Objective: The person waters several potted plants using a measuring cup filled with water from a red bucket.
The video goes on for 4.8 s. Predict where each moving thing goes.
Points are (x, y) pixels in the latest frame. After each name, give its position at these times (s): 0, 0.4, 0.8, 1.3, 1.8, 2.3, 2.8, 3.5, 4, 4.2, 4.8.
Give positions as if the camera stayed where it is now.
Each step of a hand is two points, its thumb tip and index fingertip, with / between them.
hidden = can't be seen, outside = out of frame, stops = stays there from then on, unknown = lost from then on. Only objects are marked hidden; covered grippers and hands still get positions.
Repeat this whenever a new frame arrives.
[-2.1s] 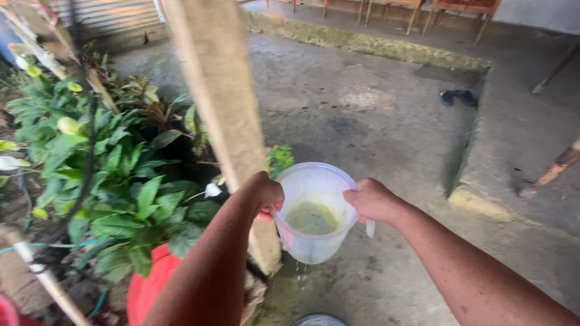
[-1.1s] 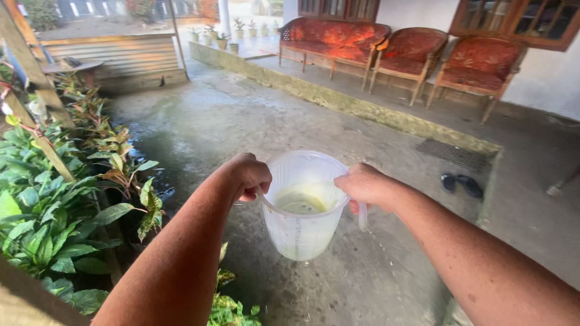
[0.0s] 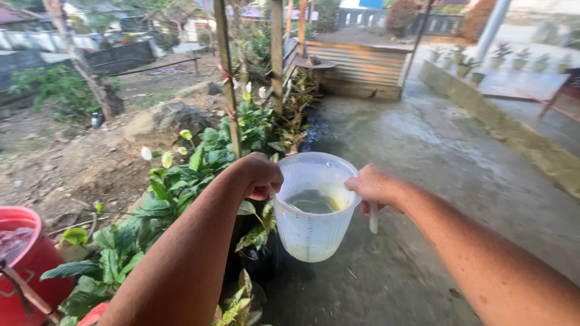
translucent plastic measuring cup: (314, 206) (281, 176) (231, 170) (206, 173) (201, 173) (198, 178) (197, 173) (189, 169) (184, 166) (184, 164) (190, 160)
left hand: (280, 185)/(275, 182) (245, 166)/(244, 166) (197, 168)/(193, 167) (177, 176)/(167, 172) (176, 176)/(165, 173) (173, 181)/(162, 177) (173, 177)/(165, 176) (164, 173)/(154, 170) (158, 171)/(154, 170) (158, 169)/(153, 168) (166, 165)/(163, 165)
right hand: (350, 187)/(353, 199) (307, 154)/(313, 166) (251, 149)/(257, 157) (223, 156)/(232, 163) (217, 161)/(222, 163) (215, 166)/(218, 167) (217, 161)/(217, 162) (204, 156)/(210, 159) (195, 152)/(205, 156) (195, 150)/(205, 154) (200, 145)/(209, 149)

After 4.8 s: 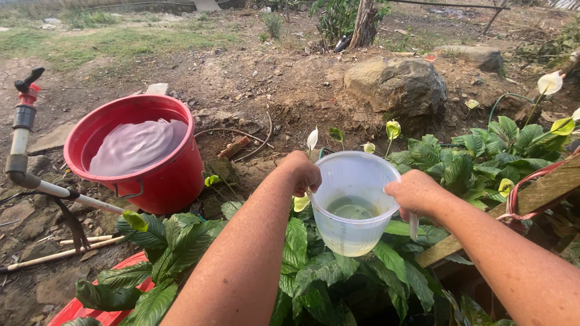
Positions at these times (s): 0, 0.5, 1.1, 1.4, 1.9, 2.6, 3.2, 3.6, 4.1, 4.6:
translucent plastic measuring cup: (353, 203) (358, 209) (349, 208) (355, 205) (376, 215) (336, 215) (265, 222) (243, 229) (226, 243) (218, 257)
left hand: (313, 188)/(312, 181) (318, 193)/(318, 187) (309, 192)/(307, 184) (314, 187)/(312, 181) (335, 194)/(331, 190) (294, 202)/(289, 199) (215, 224)/(216, 214) (190, 237)/(190, 226) (173, 259)/(171, 245) (164, 277)/(162, 264)
right hand: (389, 189)/(398, 208) (394, 198)/(403, 217) (385, 195)/(391, 213) (389, 192)/(395, 208) (414, 203)/(423, 220) (371, 200)/(382, 219) (306, 205)/(313, 209) (289, 207)/(290, 207) (281, 216)/(271, 212) (270, 225)/(263, 223)

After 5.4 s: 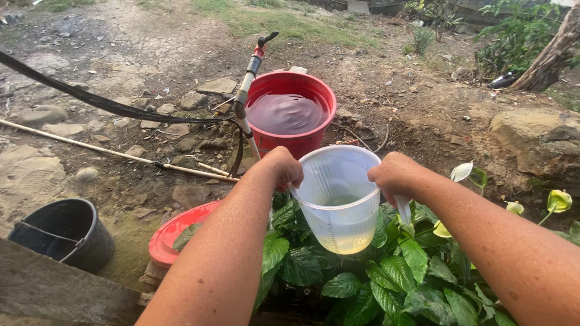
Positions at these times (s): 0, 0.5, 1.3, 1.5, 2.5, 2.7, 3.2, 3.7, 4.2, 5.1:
translucent plastic measuring cup: (339, 198) (361, 202) (353, 226) (340, 226) (351, 240) (369, 232) (398, 227) (422, 232) (417, 225) (430, 224)
left hand: (297, 183)/(294, 179) (317, 183)/(315, 180) (310, 210)/(310, 206) (296, 211)/(294, 205) (307, 226)/(304, 219) (329, 216)/(326, 207) (375, 207)/(366, 193) (416, 211)/(402, 193) (427, 202)/(413, 183) (437, 199)/(422, 180)
right hand: (379, 183)/(381, 195) (398, 182)/(408, 200) (398, 216)/(398, 219) (376, 204)/(387, 222) (413, 241)/(405, 234) (424, 235)/(422, 232) (427, 218)/(428, 233) (453, 233)/(447, 248) (439, 230)/(435, 244) (452, 232)/(446, 241)

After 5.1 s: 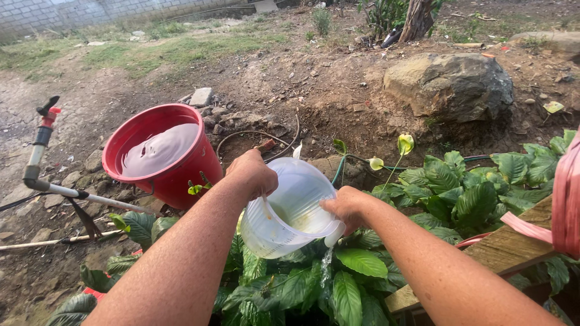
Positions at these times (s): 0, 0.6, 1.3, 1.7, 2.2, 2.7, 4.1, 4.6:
translucent plastic measuring cup: (289, 207) (308, 200) (318, 197) (312, 191) (304, 186) (322, 194) (368, 189) (371, 199)
left hand: (264, 186)/(258, 171) (289, 177)/(285, 165) (303, 173)/(298, 157) (292, 166)/(290, 155) (286, 163)/(282, 151) (306, 168)/(301, 155) (331, 213)/(326, 208) (331, 221)/(327, 212)
right hand: (322, 204)/(326, 213) (341, 200)/(348, 213) (350, 198)/(359, 209) (342, 189)/(350, 199) (334, 182)/(344, 194) (349, 192)/(359, 199) (393, 161)/(384, 156) (393, 169)/(388, 167)

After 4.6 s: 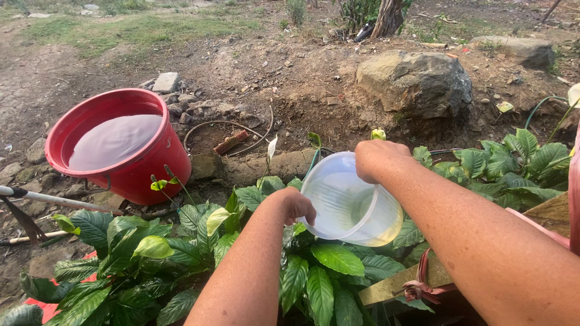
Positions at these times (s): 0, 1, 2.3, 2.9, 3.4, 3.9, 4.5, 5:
translucent plastic measuring cup: (350, 199) (346, 200) (359, 254) outside outside outside outside outside
left hand: (309, 222)/(305, 212) (300, 209)/(300, 200) (302, 248)/(303, 238) outside outside outside outside/(394, 316) outside/(410, 321)
right hand: (373, 170)/(367, 167) (379, 177)/(374, 171) (409, 225)/(412, 224) (487, 305)/(485, 297) outside/(481, 320) (475, 308)/(467, 295) (494, 295)/(484, 284) (512, 305)/(504, 294)

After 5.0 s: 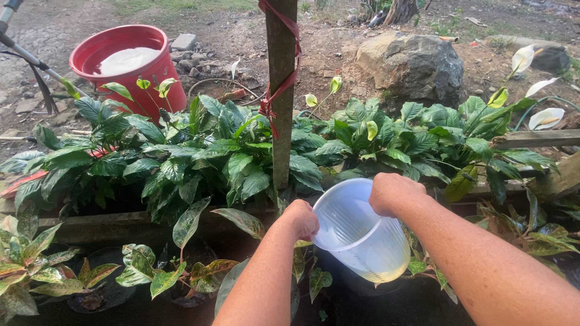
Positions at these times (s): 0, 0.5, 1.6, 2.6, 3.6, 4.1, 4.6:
translucent plastic measuring cup: (361, 229) (376, 239) (338, 224) (256, 189) (257, 202) (270, 190) (276, 193)
left hand: (316, 231)/(316, 219) (329, 239)/(329, 226) (294, 231)/(293, 219) (210, 197)/(216, 190) (215, 215)/(223, 207) (224, 204)/(232, 192) (232, 209)/(238, 195)
right hand: (381, 200)/(383, 198) (401, 210)/(400, 209) (360, 195)/(364, 192) (264, 151)/(272, 151) (262, 170)/(266, 169) (277, 156)/(282, 155) (285, 159)/(290, 160)

